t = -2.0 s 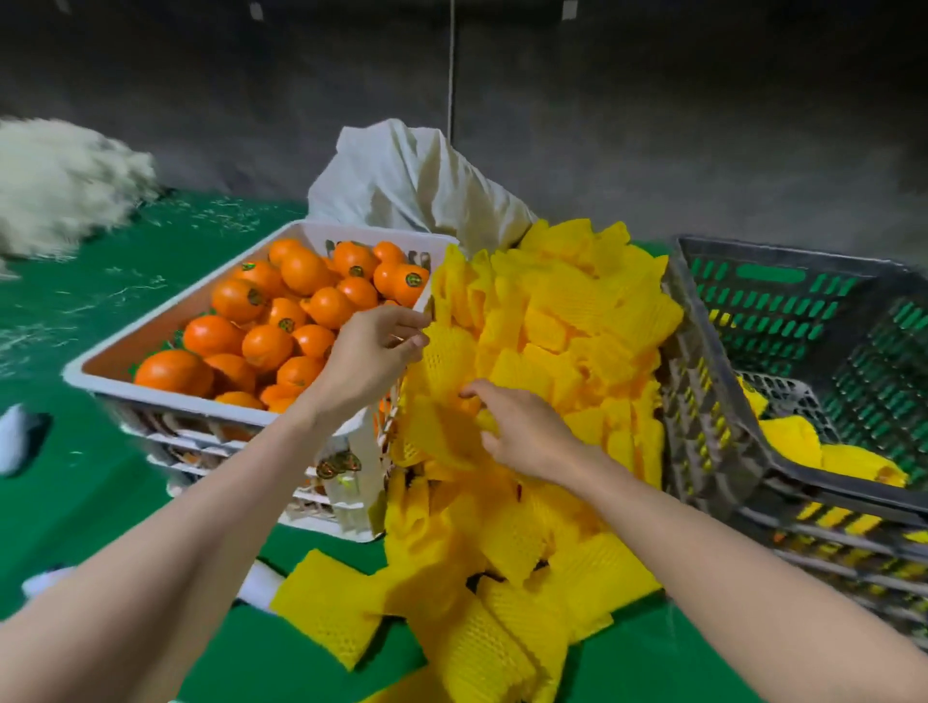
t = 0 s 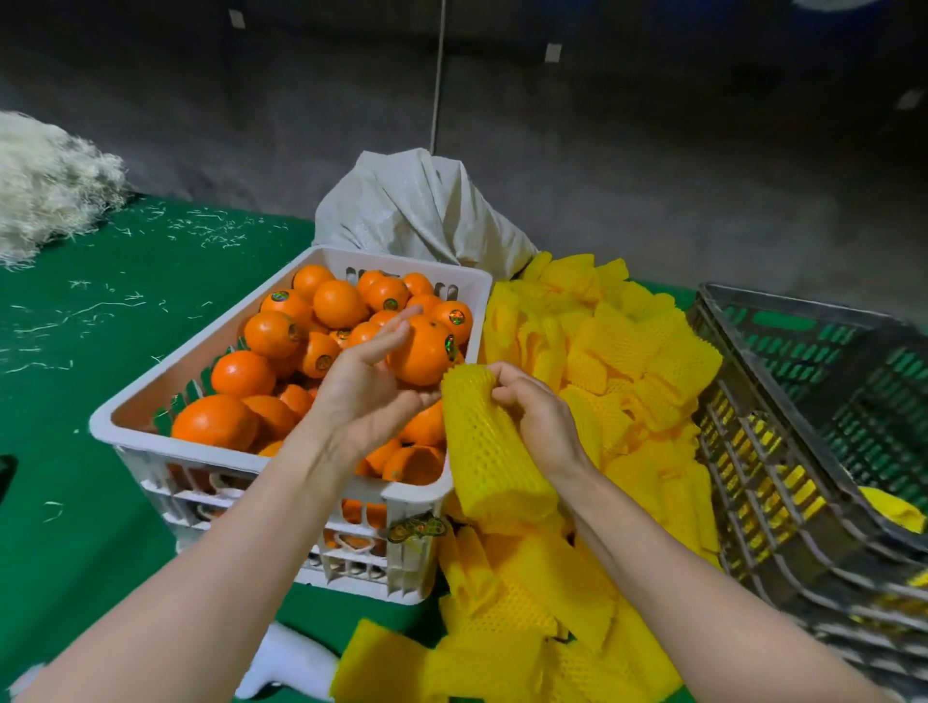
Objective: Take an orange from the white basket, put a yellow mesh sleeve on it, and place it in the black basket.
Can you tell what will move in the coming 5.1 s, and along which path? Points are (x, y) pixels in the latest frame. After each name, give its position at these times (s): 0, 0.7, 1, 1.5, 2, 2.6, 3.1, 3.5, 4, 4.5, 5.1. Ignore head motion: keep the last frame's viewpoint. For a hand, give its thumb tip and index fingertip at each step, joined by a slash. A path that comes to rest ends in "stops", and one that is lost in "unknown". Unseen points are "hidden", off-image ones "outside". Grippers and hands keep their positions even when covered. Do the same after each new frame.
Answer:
orange with sticker: (422, 351) (615, 429) (631, 451) (622, 461) (626, 460) (639, 492) (659, 473) (658, 476) (854, 417) hidden hidden
yellow mesh sleeve: (490, 449) (671, 468) (637, 470) (636, 466) (631, 469) (641, 486) (663, 471) (663, 473) (865, 422) outside (846, 492)
left hand: (412, 338)/(424, 324) (660, 447)/(638, 402) (607, 393)/(634, 404) (612, 390)/(631, 416) (593, 382)/(598, 433) (605, 407)/(587, 465) (668, 422)/(689, 455) (669, 440)/(683, 448) (790, 357)/(770, 350) (891, 490)/(874, 470) (885, 441)/(890, 436)
right hand: (482, 386)/(468, 388) (658, 400)/(661, 419) (681, 418)/(667, 434) (641, 414)/(654, 444) (654, 406)/(607, 427) (651, 433)/(628, 453) (704, 431)/(674, 448) (700, 431)/(708, 413) (821, 410)/(854, 379) outside/(886, 480) (858, 486)/(838, 452)

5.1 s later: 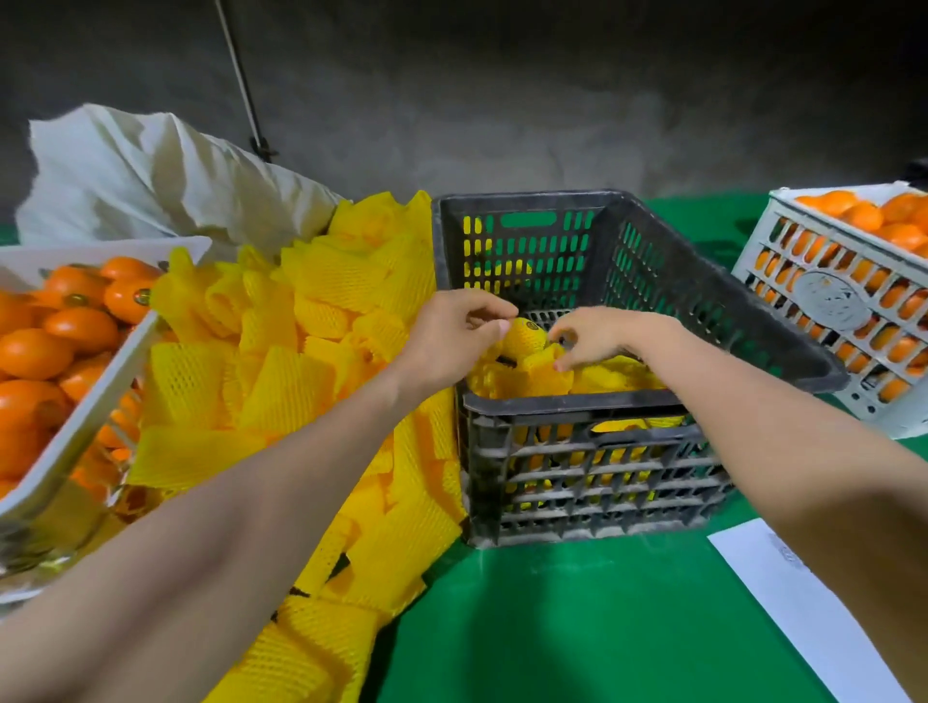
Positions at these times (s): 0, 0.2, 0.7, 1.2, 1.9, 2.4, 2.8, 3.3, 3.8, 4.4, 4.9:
orange: (32, 352) (32, 352) (32, 352) (32, 352) (32, 352) (32, 352) (45, 357) outside (67, 332) (214, 376) (227, 385)
yellow mesh sleeve: hidden hidden (345, 433) (229, 400) (181, 417) outside (7, 435) outside (60, 416) (273, 403) (231, 440)
left hand: (505, 319)/(514, 312) (412, 275)/(426, 268) (211, 380)/(223, 373) (219, 411)/(217, 341) (139, 404)/(144, 339) outside (71, 359)/(35, 340) outside (50, 308)/(106, 310) (211, 348)/(241, 343) (192, 348)/(235, 356)
right hand: (550, 363)/(546, 335) (482, 262)/(478, 260) (345, 444)/(345, 405) (251, 398)/(207, 337) (169, 375)/(160, 352) outside/(19, 349) (14, 370)/(42, 366) outside (85, 342)/(77, 360) (289, 335)/(264, 354) (244, 374)/(248, 391)

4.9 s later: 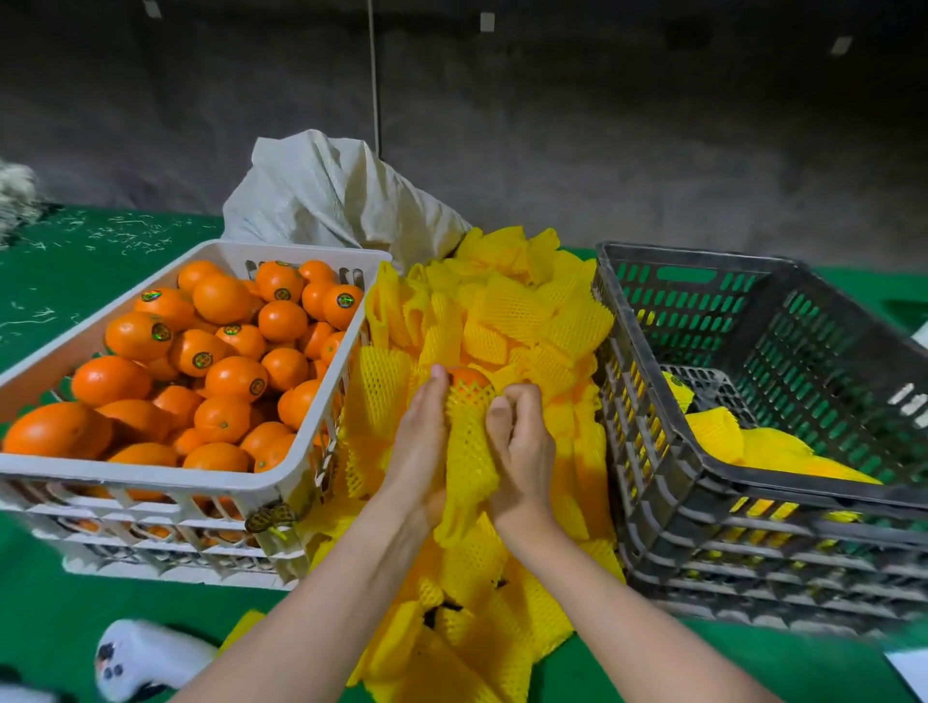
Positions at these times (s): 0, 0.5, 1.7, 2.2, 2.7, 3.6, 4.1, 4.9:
orange: (467, 401) (478, 436) (484, 445) (492, 432) (493, 430) (773, 351) hidden hidden
yellow mesh sleeve: (468, 454) (491, 440) (484, 440) (490, 432) (492, 429) (766, 359) (744, 427) hidden
left hand: (441, 362)/(470, 375) (452, 367)/(495, 390) (463, 384)/(471, 435) (486, 381)/(500, 405) (510, 386)/(513, 401) (734, 368)/(734, 360) (737, 416)/(717, 406) (459, 338)/(469, 344)
right hand: (496, 396)/(492, 412) (504, 366)/(504, 392) (503, 397)/(486, 397) (523, 373)/(515, 401) (526, 372)/(515, 374) (734, 351)/(751, 324) (721, 428)/(691, 385) (483, 405)/(470, 372)

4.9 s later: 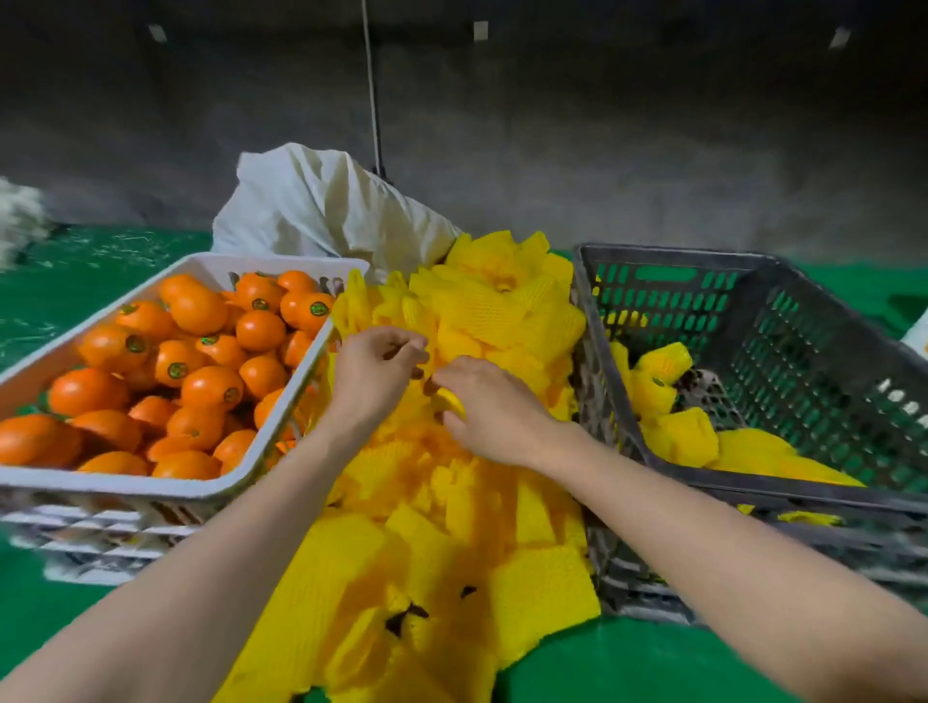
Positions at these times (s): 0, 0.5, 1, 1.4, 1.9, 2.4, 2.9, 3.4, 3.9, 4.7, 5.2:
orange with sticker: (113, 348) (113, 348) (113, 348) (128, 333) (149, 314) (272, 361) (364, 405) (406, 418) (441, 443) (446, 434) (442, 455)
yellow mesh sleeve: (452, 401) (364, 405) (257, 364) (194, 416) (225, 405) (301, 460) (419, 459) (429, 448) (449, 441) (455, 445) (446, 450)
left hand: (415, 343)/(425, 349) (325, 393)/(323, 359) (202, 298)/(211, 315) (126, 346)/(113, 321) (177, 328)/(145, 289) (300, 360)/(302, 339) (364, 388)/(393, 369) (397, 396)/(419, 372) (401, 382)/(466, 393) (401, 363)/(378, 429) (409, 364)/(399, 429)
right hand: (440, 409)/(429, 377) (377, 387)/(367, 359) (283, 311)/(273, 324) (218, 352)/(222, 373) (234, 344)/(248, 358) (309, 384)/(278, 403) (412, 381)/(402, 404) (445, 401)/(435, 416) (488, 378)/(471, 392) (470, 426)/(446, 421) unknown

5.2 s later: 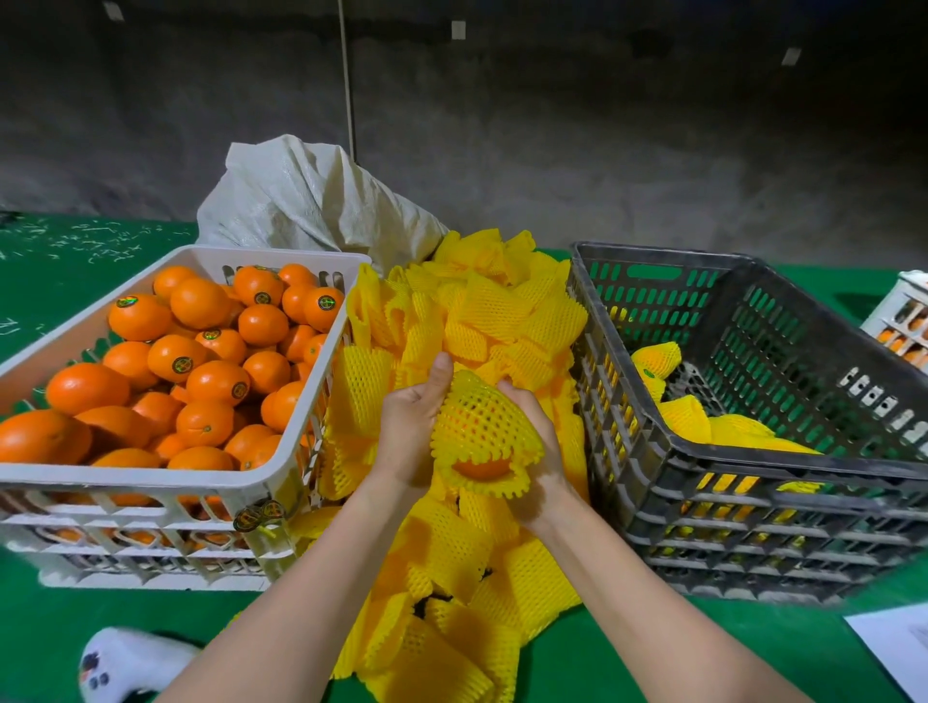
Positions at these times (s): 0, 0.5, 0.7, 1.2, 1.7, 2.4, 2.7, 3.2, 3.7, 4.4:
orange with sticker: (481, 439) (482, 430) (486, 450) (469, 431) (626, 331) hidden hidden hidden hidden hidden
yellow mesh sleeve: (483, 435) (482, 428) (486, 445) (469, 430) (621, 336) (712, 420) hidden hidden hidden hidden
yellow mesh sleeve: hidden hidden hidden hidden hidden hidden hidden hidden (516, 458) (338, 397)
left hand: (443, 354)/(438, 415) (476, 367)/(526, 401) (502, 398)/(518, 412) (466, 380)/(479, 385) (539, 328)/(570, 334) (709, 400)/(697, 398) (708, 389)/(701, 387) (528, 332)/(550, 325) (438, 420)/(437, 413) (350, 365)/(335, 361)

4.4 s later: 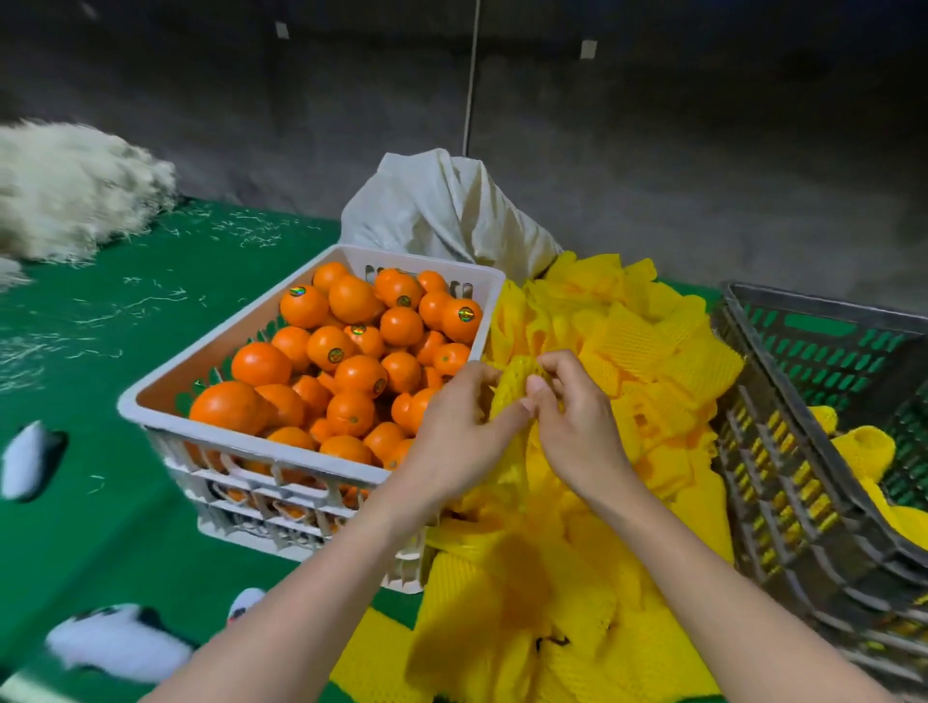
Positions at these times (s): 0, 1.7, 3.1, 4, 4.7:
orange with sticker: (332, 348) (553, 380) (668, 473) (656, 474) (677, 487)
yellow mesh sleeve: (513, 420) (604, 498) (684, 487) (665, 486) (669, 487)
left hand: (536, 392)/(514, 384) (576, 361)/(566, 349) (649, 415)/(698, 437) (611, 410)/(636, 431) (657, 421)/(668, 435)
right hand: (528, 375)/(522, 374) (568, 423)/(553, 415) (714, 424)/(685, 454) (683, 447)/(650, 461) (726, 428)/(707, 468)

